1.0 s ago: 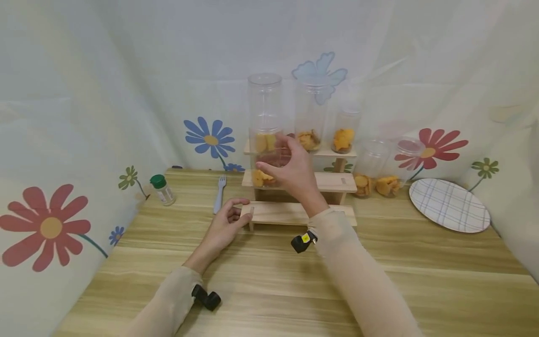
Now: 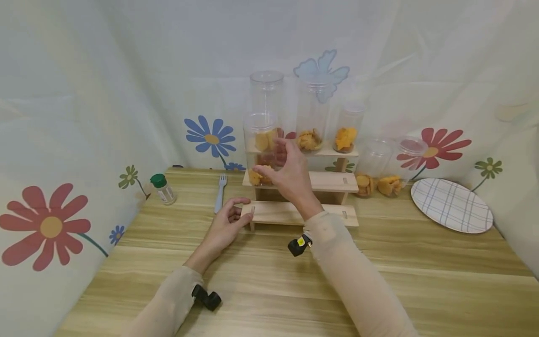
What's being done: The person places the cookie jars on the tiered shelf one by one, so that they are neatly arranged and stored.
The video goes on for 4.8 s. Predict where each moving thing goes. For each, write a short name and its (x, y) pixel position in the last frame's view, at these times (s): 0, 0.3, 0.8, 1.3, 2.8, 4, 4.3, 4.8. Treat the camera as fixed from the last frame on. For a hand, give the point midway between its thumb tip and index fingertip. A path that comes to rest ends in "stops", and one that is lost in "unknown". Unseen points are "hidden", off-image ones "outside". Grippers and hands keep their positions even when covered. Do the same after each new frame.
clear jar of round cookies: (402, 168) (402, 168) (402, 168) (402, 168) (402, 168) (402, 168) (403, 167) (417, 164)
right hand: (259, 154) (259, 155) (264, 157) (286, 158) (411, 145) (392, 166) (393, 167) (407, 165)

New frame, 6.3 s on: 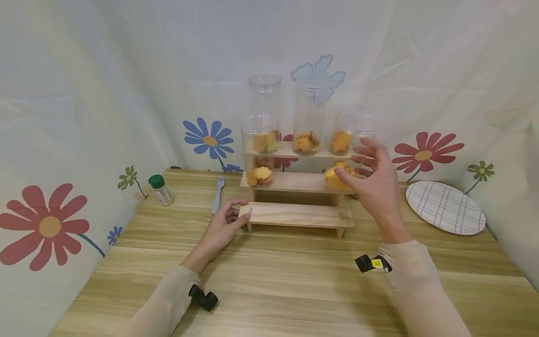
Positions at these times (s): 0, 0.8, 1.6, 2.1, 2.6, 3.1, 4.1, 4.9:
clear jar of round cookies: (349, 155) (307, 155) stops
right hand: (341, 154) (300, 155) (300, 158) (302, 159) (327, 155) (359, 148) (373, 162) (362, 169)

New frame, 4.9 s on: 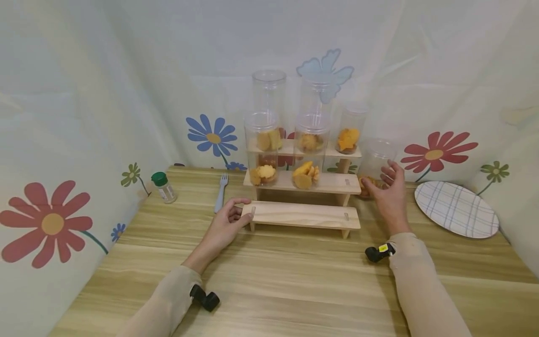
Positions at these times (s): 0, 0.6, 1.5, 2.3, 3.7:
clear jar of golden cookies: (375, 168) (376, 169) (380, 171) (399, 150) (353, 153)
right hand: (369, 169) (369, 170) (371, 169) (390, 149) (347, 152)

